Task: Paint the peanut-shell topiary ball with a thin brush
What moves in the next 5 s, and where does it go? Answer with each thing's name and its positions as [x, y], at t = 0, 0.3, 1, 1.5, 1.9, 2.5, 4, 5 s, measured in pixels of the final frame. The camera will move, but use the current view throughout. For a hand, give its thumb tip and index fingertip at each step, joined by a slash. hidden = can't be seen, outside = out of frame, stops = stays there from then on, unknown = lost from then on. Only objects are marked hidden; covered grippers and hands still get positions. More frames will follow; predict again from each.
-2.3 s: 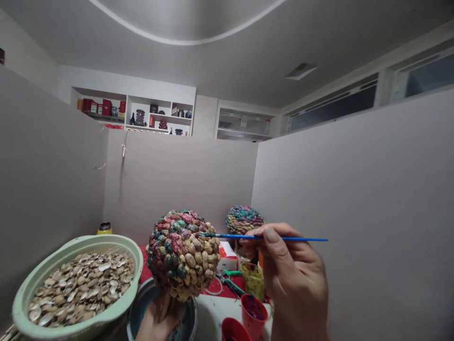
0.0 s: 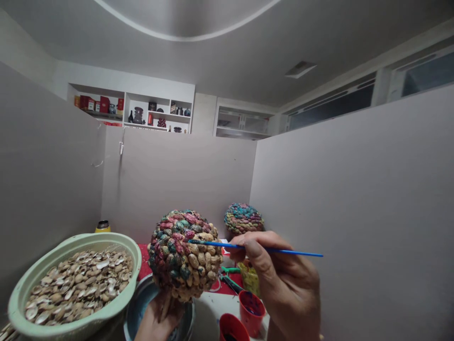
partly painted peanut-shell topiary ball: [185, 254] [184, 254] [183, 252] [176, 247] stops
thin blue paintbrush: [255, 248] [252, 250] [257, 248] [257, 251] [243, 247] [257, 254] [245, 258] [235, 260]
left hand: [186, 301]/[180, 314] [184, 301]/[180, 319] [183, 300]/[180, 318] [177, 291]/[179, 312] [179, 296]/[179, 316] [180, 296]/[179, 319] [175, 291]/[179, 308] [176, 294]/[176, 310]
right hand: [246, 242]/[238, 247] [242, 242]/[233, 252] [244, 243]/[236, 247] [242, 247]/[238, 248] [230, 245]/[224, 244] [244, 250]/[238, 245] [231, 257]/[221, 250] [223, 262]/[213, 253]

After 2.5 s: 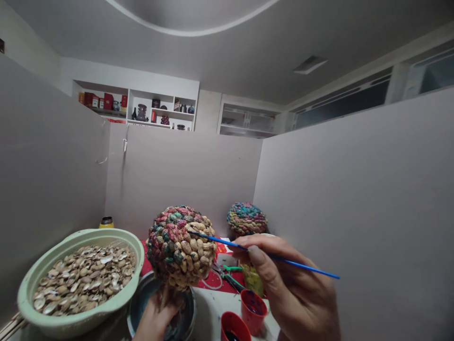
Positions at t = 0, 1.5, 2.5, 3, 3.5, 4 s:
thin blue paintbrush: [261, 254] [249, 257] [239, 259] [237, 261] stops
left hand: [182, 292]/[181, 314] [178, 287]/[180, 303] [178, 290]/[178, 306] [178, 292]/[177, 307] [177, 291]/[177, 303] [176, 291]/[177, 303]
right hand: [248, 249]/[242, 245] [234, 256]/[224, 249] [226, 261]/[217, 252] [226, 260]/[215, 253] stops

